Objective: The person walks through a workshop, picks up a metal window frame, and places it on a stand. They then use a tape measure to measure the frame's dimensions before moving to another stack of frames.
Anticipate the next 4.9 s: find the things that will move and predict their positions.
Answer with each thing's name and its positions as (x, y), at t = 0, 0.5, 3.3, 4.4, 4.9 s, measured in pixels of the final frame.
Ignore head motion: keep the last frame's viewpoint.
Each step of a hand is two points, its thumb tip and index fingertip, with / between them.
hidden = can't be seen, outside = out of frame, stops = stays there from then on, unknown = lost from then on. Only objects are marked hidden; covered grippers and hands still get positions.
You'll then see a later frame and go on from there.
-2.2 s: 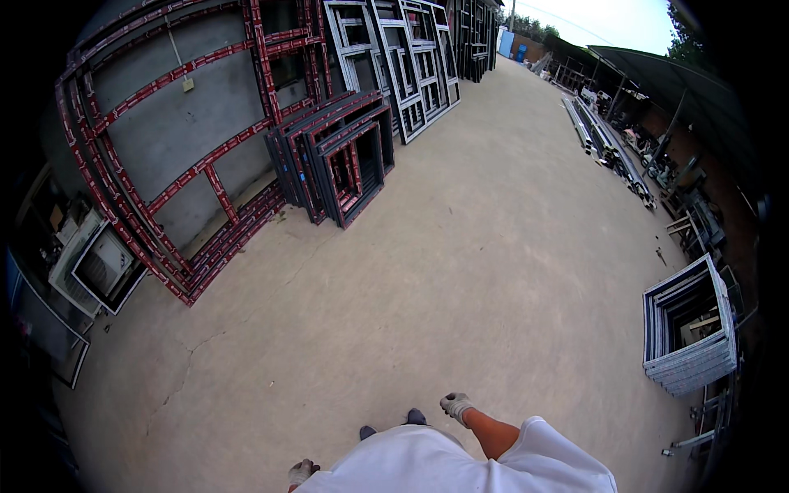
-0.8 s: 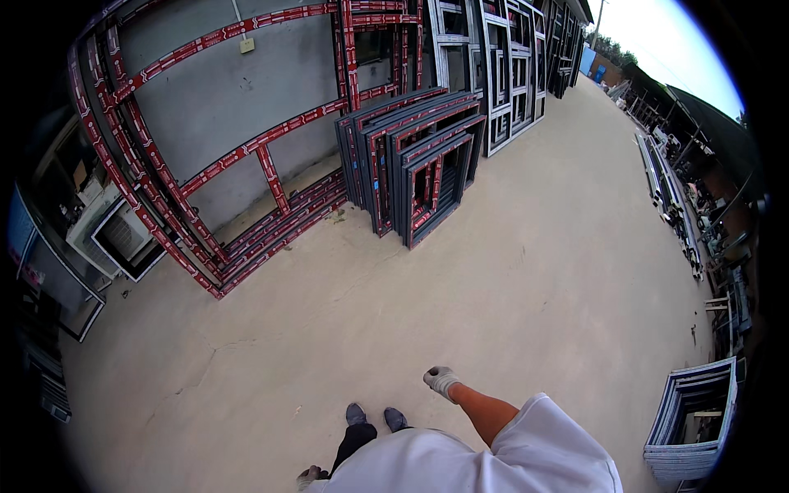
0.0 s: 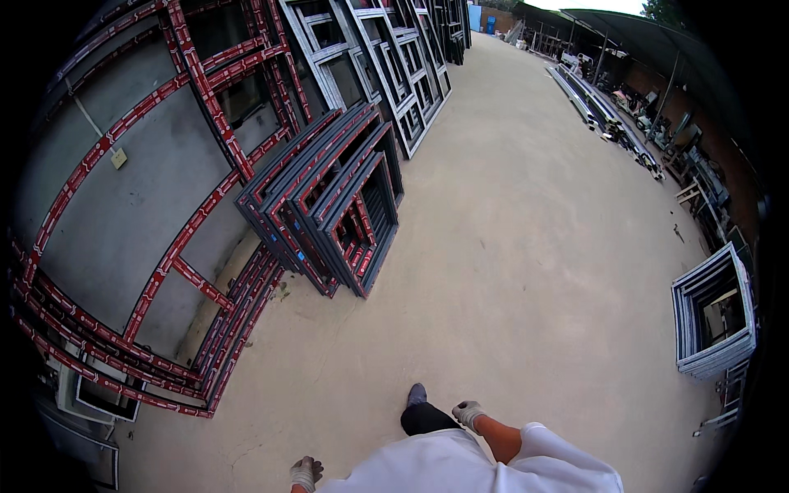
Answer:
left hand: (307, 457)/(312, 459) (342, 359)/(348, 368) (472, 94)/(471, 97) (480, 81)/(479, 84) (485, 62)/(484, 64)
right hand: (454, 409)/(455, 411) (474, 303)/(474, 308) unknown

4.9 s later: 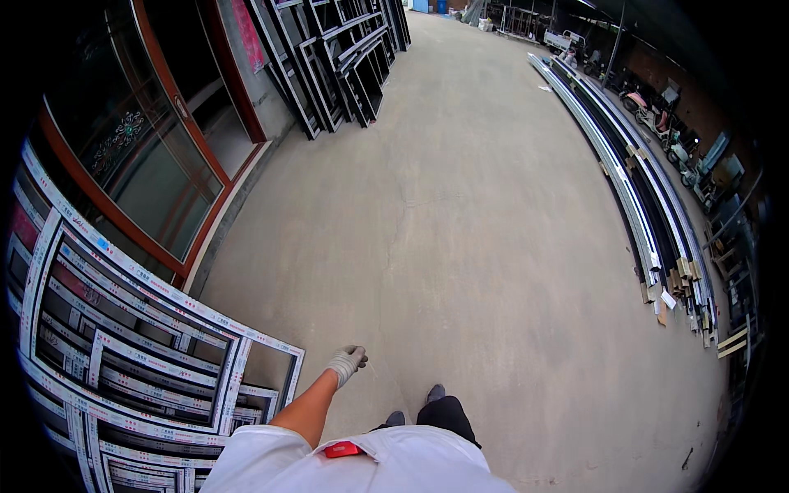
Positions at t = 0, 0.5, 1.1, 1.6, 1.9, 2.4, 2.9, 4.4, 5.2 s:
left hand: (363, 349)/(365, 354) (354, 332)/(350, 339) (385, 196)/(385, 205) (392, 139)/(392, 147) (402, 128)/(402, 135) (395, 103)/(395, 108) (393, 79)/(394, 85) (355, 63)/(348, 66) (358, 50)/(362, 51)

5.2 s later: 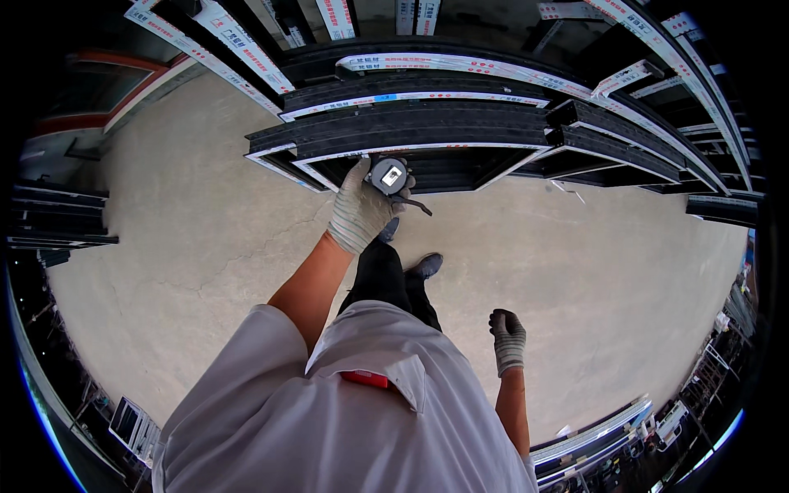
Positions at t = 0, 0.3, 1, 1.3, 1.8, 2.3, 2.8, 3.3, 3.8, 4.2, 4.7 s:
small dark metal window frame: (422, 160) (422, 160) (422, 160) (422, 163) (424, 189) (423, 205) (422, 203) (420, 202) (422, 202) (427, 205) (425, 216)
black tape measure: (390, 176) (433, 226) (466, 290) (476, 341) (468, 329) (472, 339) (484, 333) (483, 329) (476, 327) (465, 335) (461, 333)
left hand: (363, 156)/(404, 163) (428, 199)/(448, 225) (422, 179)/(422, 201) (363, 137)/(373, 147) (372, 194)/(376, 194) (377, 216)/(378, 217) (379, 215)/(384, 216) (401, 221)/(405, 233) (437, 210)/(431, 190) (428, 216)/(408, 202) (427, 237)/(408, 225)
right hand: (499, 313)/(495, 311) (462, 267)/(479, 239) (451, 292)/(464, 286) (465, 338)/(474, 337) (450, 329)/(462, 326) (461, 338)/(469, 336) (471, 329)/(478, 327) (470, 327)/(479, 323) (462, 324)/(471, 321) (449, 332)/(460, 330) (445, 330)/(455, 328)

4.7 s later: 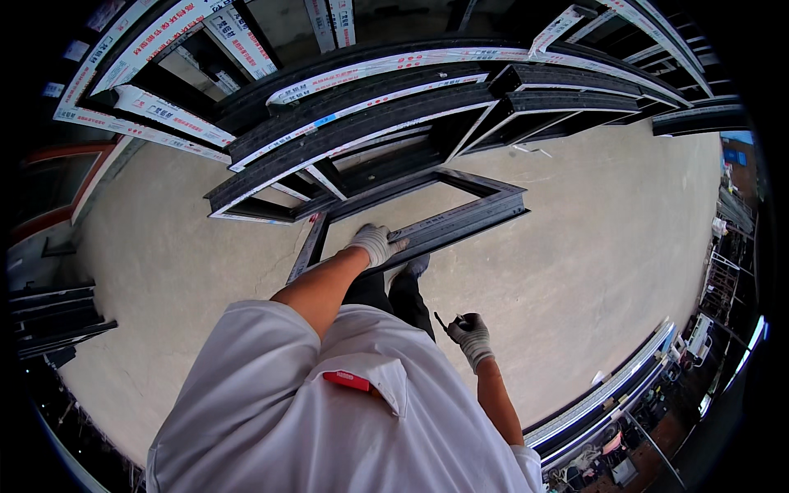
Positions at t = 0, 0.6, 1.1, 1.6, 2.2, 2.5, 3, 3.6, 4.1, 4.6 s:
small dark metal window frame: (399, 218) (361, 233) (350, 232) (363, 218) (374, 227) (359, 239) (364, 253) (365, 253) (365, 252) (361, 242)
left hand: (405, 242)/(384, 235) (362, 262)/(343, 258) (347, 260)/(328, 256) (353, 243)/(333, 234) (357, 256)/(336, 249) (364, 266)/(342, 263) (378, 302)/(360, 288) (379, 305)/(362, 289) (378, 299)/(359, 288) (367, 273)/(347, 268)

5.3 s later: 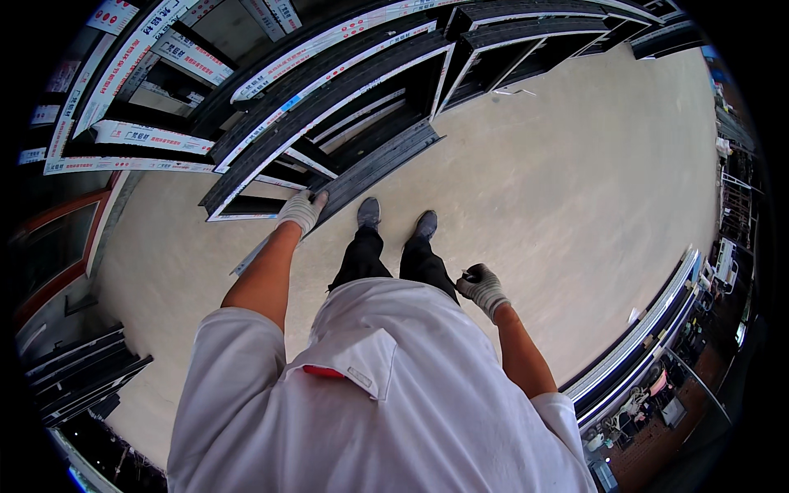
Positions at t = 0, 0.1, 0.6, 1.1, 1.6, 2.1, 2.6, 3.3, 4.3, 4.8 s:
small dark metal window frame: (344, 186) (341, 184) (337, 164) (330, 163) (323, 167) (323, 167) (324, 171) (326, 175) (408, 179) (424, 175)
black tape measure: (472, 275) (472, 276) (467, 283) (468, 281) (488, 267) (498, 233) (490, 237) (485, 244) (507, 183) (521, 176)
left hand: (325, 194)/(310, 193) (322, 192)/(306, 191) (295, 178)/(282, 173) (295, 184)/(279, 172) (307, 198)/(289, 187) (345, 266)/(350, 269) (238, 225)/(261, 218) (245, 213)/(251, 213) (465, 190)/(456, 176) (414, 209)/(427, 188)
right hand: (458, 282)/(466, 277) (458, 283)/(466, 277) (452, 288)/(461, 283) (455, 288)/(464, 282) (476, 276)/(481, 267) (490, 239)/(494, 235) (478, 247)/(483, 238) (471, 253)/(477, 245) (498, 201)/(490, 173) (514, 188)/(510, 142)

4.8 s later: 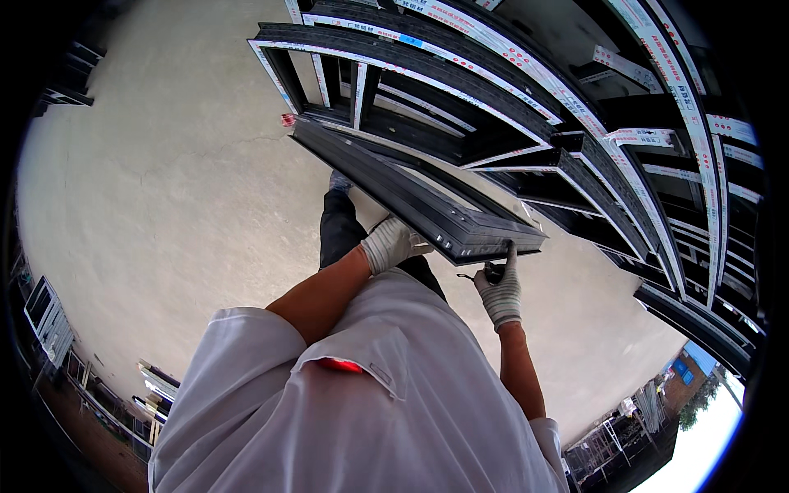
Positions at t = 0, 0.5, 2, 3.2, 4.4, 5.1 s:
small dark metal window frame: (422, 195) (407, 192) (300, 170) (315, 158) (215, 148) hidden
black tape measure: (494, 272) (481, 266) (436, 260) (405, 228) (475, 241) hidden
left hand: (405, 208)/(428, 205) (329, 161)/(346, 162) (265, 161)/(292, 157) (282, 136)/(294, 134) (58, 258)/(73, 261) unknown
right hand: (481, 275)/(513, 244) (467, 266)/(493, 246) (423, 260)/(430, 252) (390, 229)/(398, 224) (463, 238)/(468, 233) (470, 240)/(476, 232)

